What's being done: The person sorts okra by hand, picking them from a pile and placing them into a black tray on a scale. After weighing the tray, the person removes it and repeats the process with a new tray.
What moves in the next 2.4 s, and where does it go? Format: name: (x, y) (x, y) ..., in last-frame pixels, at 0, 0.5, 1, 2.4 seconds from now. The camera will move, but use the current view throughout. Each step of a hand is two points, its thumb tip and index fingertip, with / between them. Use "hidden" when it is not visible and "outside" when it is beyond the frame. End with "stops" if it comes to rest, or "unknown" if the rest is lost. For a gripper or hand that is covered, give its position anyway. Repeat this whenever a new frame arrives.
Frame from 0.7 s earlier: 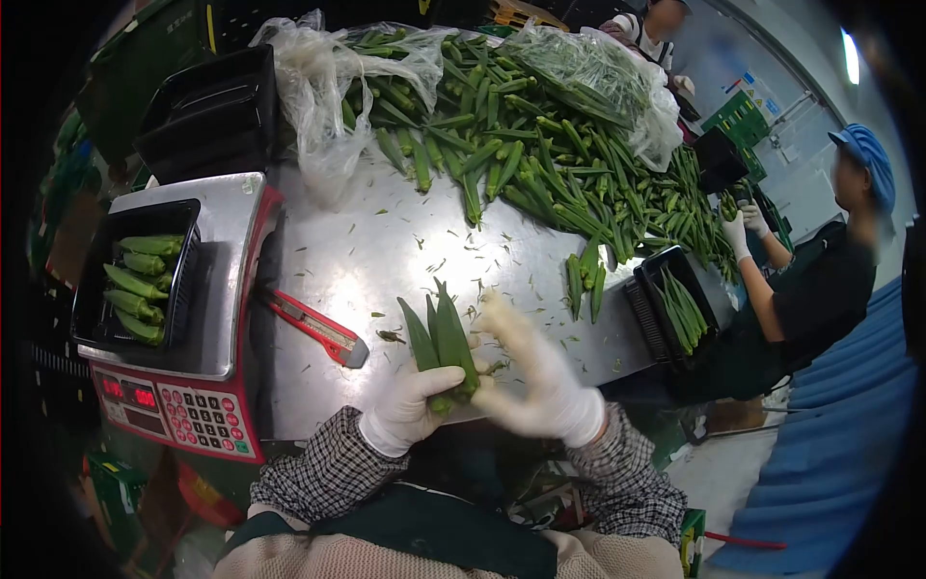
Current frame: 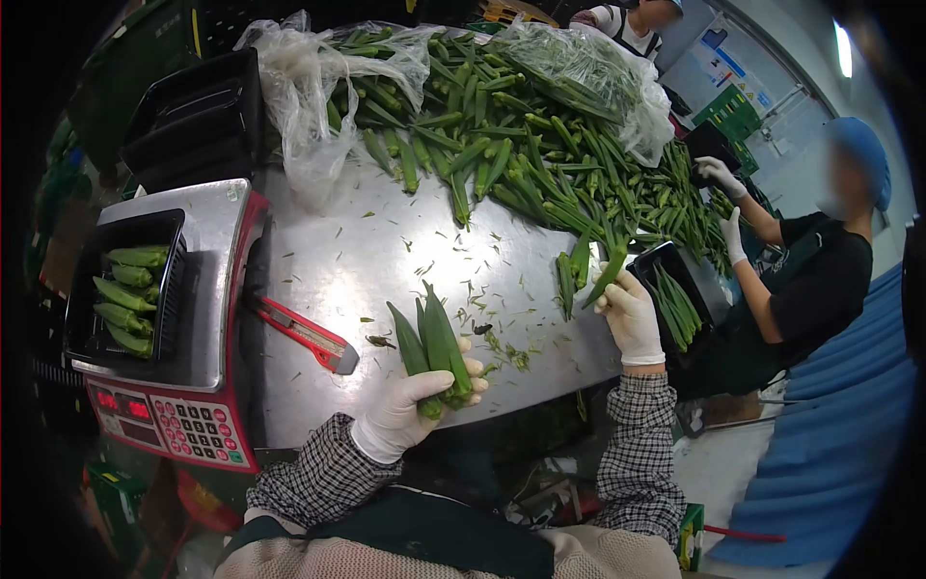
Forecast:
green okra pod: (580, 261) (580, 261) (581, 244) (512, 299)
left hand: (445, 377)/(464, 345) (457, 384)/(474, 354) (453, 398)/(477, 350) (431, 367)/(461, 336)
right hand: (607, 286)/(599, 270) (478, 352)/(454, 333) (572, 252)/(591, 241) (514, 304)/(497, 273)

